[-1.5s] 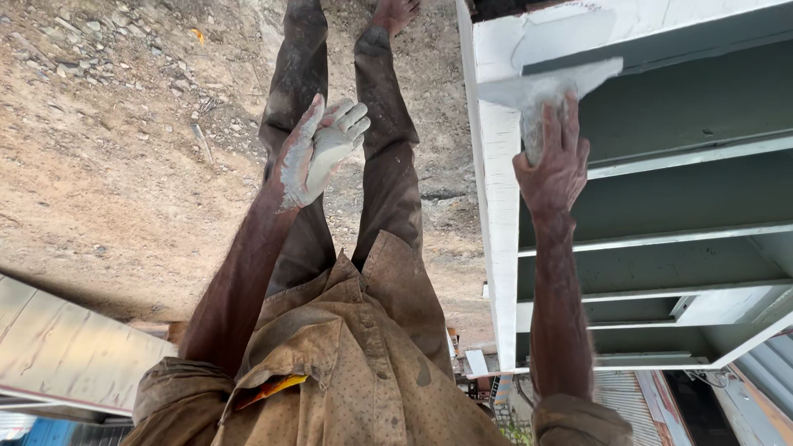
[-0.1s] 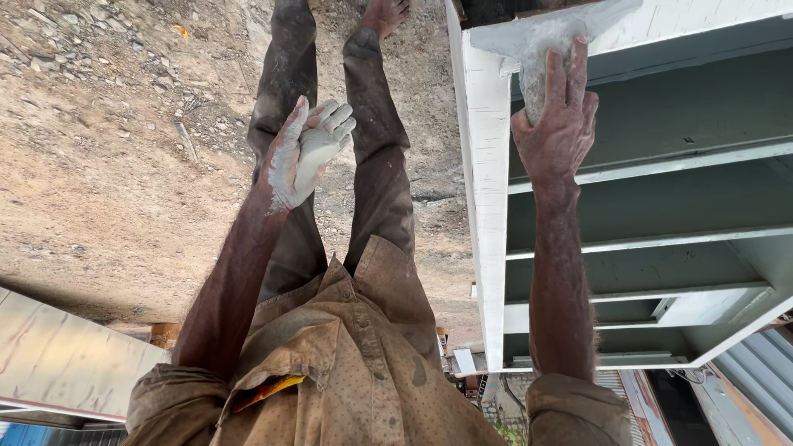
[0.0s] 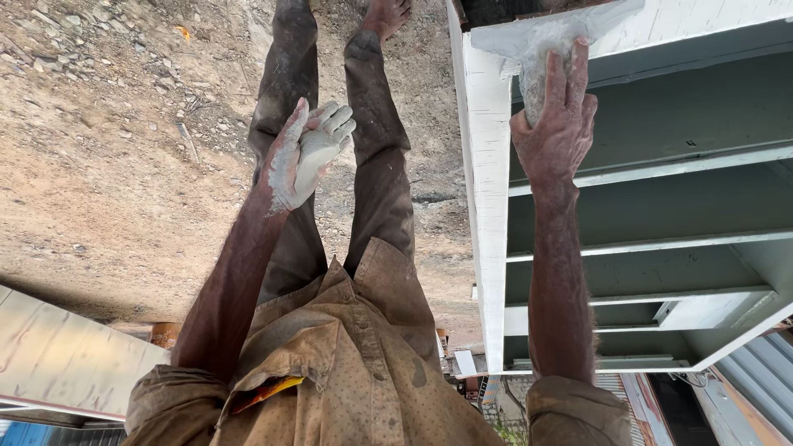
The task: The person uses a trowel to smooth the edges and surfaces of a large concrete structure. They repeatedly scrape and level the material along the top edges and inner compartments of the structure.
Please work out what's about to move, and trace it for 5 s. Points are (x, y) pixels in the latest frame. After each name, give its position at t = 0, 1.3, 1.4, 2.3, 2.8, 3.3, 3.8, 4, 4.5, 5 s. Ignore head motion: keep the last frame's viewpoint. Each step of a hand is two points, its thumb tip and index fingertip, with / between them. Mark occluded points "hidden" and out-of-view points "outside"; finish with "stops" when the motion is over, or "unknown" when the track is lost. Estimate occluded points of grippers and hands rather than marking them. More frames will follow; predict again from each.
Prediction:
wide putty-coated scraper trowel: (551, 45) (617, 53) (612, 51) (618, 33) (618, 44) (609, 57) (569, 52) (562, 44) (579, 115) (682, 47)
lump of pale grey putty: (315, 152) (337, 160) (335, 157) (349, 157) (358, 157) (353, 157) (352, 154) (336, 151) (348, 152) (343, 159)
left hand: (297, 104)/(334, 105) (325, 113)/(357, 111) (321, 111)/(355, 111) (335, 109)/(368, 111) (343, 110)/(379, 109) (339, 113)/(372, 113) (335, 107)/(372, 105) (317, 102)/(355, 100) (333, 103)/(371, 102) (331, 111)/(363, 112)
right hand: (525, 108)/(558, 47) (591, 119)/(623, 57) (582, 127)/(616, 66) (592, 109)/(630, 41) (589, 123)/(628, 59) (583, 142)/(613, 79) (547, 129)/(580, 61) (540, 119)/(572, 49) (563, 173)/(590, 117) (642, 111)/(694, 46)

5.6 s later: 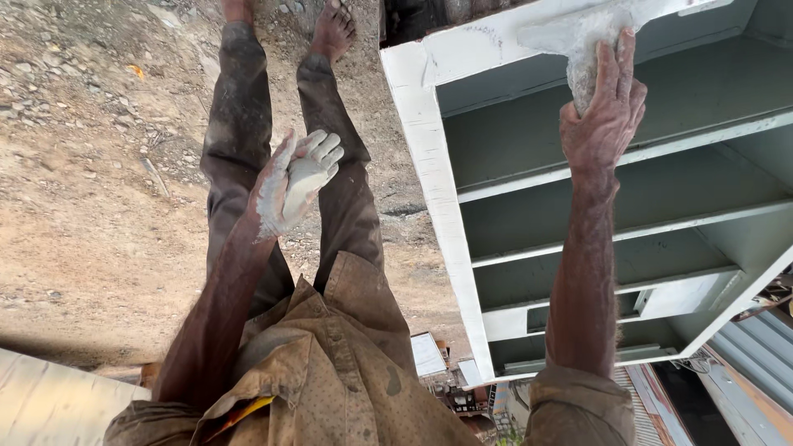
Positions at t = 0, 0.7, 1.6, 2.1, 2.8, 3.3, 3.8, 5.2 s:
wide putty-coated scraper trowel: (596, 36) (596, 23) (580, 23) (571, 38) (458, 194) (641, 110) (666, 45) (476, 220)
lump of pale grey putty: (304, 181) (302, 181) (301, 177) (302, 176) (392, 155) (323, 128) (284, 163) (369, 183)
left hand: (284, 137)/(321, 135) (283, 135)/(318, 133) (279, 132)/(318, 128) (280, 132)/(318, 130) (349, 90)/(424, 88) (272, 62)/(337, 43) (237, 114)/(298, 102) (292, 67)/(442, 92)
right hand: (575, 112)/(602, 43) (583, 90)/(608, 18) (568, 103)/(592, 34) (558, 122)/(580, 57) (447, 237)/(442, 209) (626, 149)/(627, 101) (642, 59)/(667, 24) (479, 274)/(463, 224)

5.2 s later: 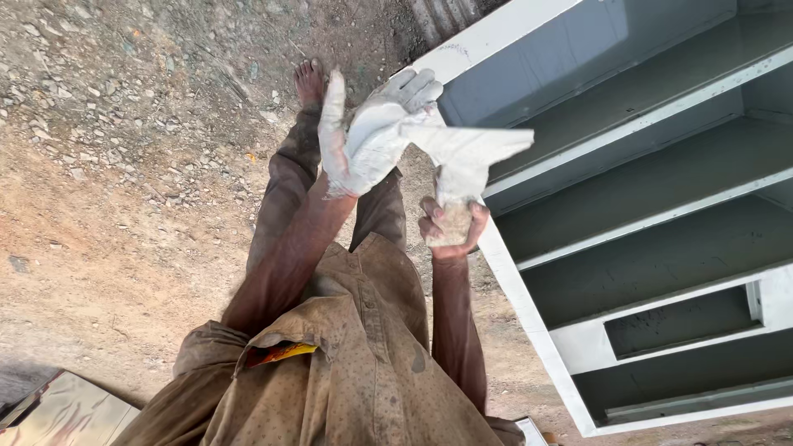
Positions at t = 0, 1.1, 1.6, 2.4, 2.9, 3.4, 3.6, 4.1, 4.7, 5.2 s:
wide putty-coated scraper trowel: (465, 161) (585, 27) (605, 22) (582, 40) (580, 17) (576, 37) (616, 67) (632, 21) (631, 20) outside
lump of pale grey putty: (377, 136) (393, 134) (395, 128) (384, 136) (379, 125) (380, 126) (386, 123) (389, 132) (395, 128) (399, 123)
left hand: (322, 67)/(409, 66) (384, 90)/(411, 105) (388, 88)/(418, 100) (373, 93)/(403, 110) (365, 86)/(398, 95) (364, 87)/(395, 102) (374, 77)/(405, 92) (381, 90)/(409, 106) (387, 87)/(414, 103) (389, 82)/(419, 99)
right hand: (479, 207)/(456, 167) (588, 86)/(598, 23) (611, 99)/(612, 42) (593, 103)/(594, 46) (589, 85)/(590, 22) (590, 98)/(586, 44) (614, 120)/(621, 61) (630, 76)/(639, 21) (641, 84)/(645, 26) (652, 60)/outside

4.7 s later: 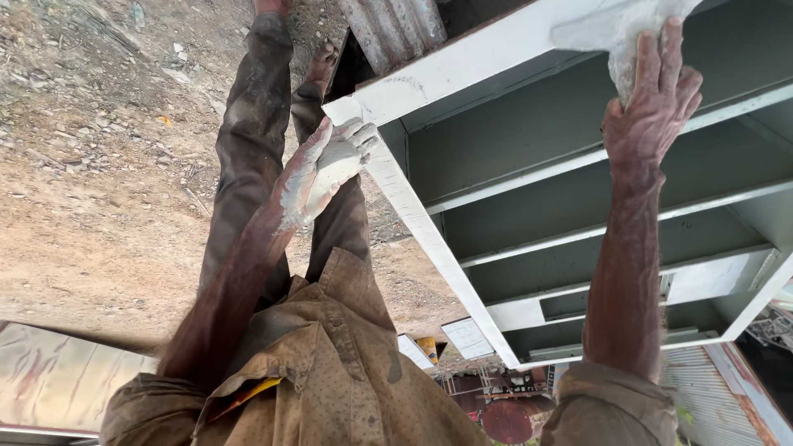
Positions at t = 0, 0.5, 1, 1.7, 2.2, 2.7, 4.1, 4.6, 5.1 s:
wide putty-coated scraper trowel: (629, 28) outside (635, 30) (646, 1) (678, 70) (690, 36) (734, 39) outside (699, 60)
lump of pale grey putty: (335, 167) (339, 164) (343, 166) (334, 161) (349, 164) (346, 163) (356, 170) (350, 166) (363, 169)
left hand: (319, 124)/(359, 123) (322, 121)/(364, 120) (329, 122)/(371, 125) (314, 114)/(359, 114) (332, 115)/(376, 113) (334, 118)/(373, 120) (349, 123)/(385, 129) (341, 118)/(380, 125) (353, 121)/(391, 129)
right hand: (621, 109)/(644, 45) (640, 86)/(667, 15) (632, 114)/(649, 54) (645, 85)/(666, 13) (671, 132)/(691, 70) (667, 114)/(704, 42) (710, 90)/(741, 20) (725, 43)/outside (705, 101)/(716, 42)

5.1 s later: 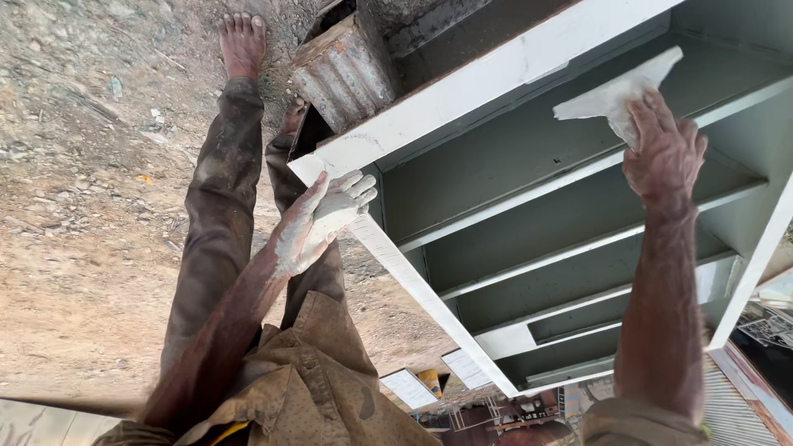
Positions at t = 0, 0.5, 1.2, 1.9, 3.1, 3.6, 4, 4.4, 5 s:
wide putty-coated scraper trowel: (624, 98) (599, 34) (624, 116) (417, 194) (681, 43) (421, 182) (356, 275) (500, 329) (159, 205)
lump of pale grey putty: (331, 217) (322, 214) (349, 190) (392, 157) (246, 207) (253, 191) (355, 240) outside (107, 196)
left hand: (316, 175)/(357, 177) (307, 173)/(351, 172) (336, 156)/(370, 142) (318, 100)/(412, 75) (192, 163)/(268, 157) (209, 149)/(273, 131) (274, 209)/(388, 193) outside unknown
right hand: (637, 132)/(636, 83) (603, 104)/(619, 33) (604, 159)/(629, 115) (418, 240)/(428, 199) (710, 29)/(711, 1) (421, 227)/(412, 195) (358, 315)/(379, 287) (483, 373)/(497, 307) (203, 279)/(107, 124)

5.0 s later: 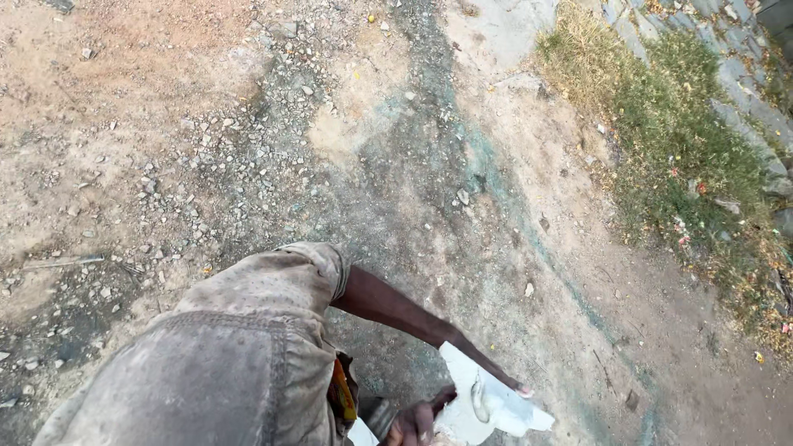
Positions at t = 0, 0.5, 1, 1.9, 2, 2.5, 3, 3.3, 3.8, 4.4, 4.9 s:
wide putty-coated scraper trowel: (483, 400) (493, 403) (512, 407) outside (545, 437) outside outside outside outside outside outside
lump of pale grey putty: (493, 399) (495, 404) (521, 409) (570, 420) (563, 418) (536, 413) (471, 409) (459, 416) (465, 429) (451, 431) (447, 424)
left hand: (508, 385)/(516, 411) (530, 371)/(566, 370) (574, 305)/(577, 343) (609, 441)/outside outside (560, 419)/(533, 423) (493, 408)/(461, 413) (479, 415)/(447, 421) (478, 422)/(459, 433) (474, 422)/(440, 435) (469, 415)/(436, 426)
right hand: (461, 402)/(466, 382) (474, 387)/(471, 366) (494, 434)/(484, 396) outside (531, 438)/(532, 441) outside outside outside outside outside outside

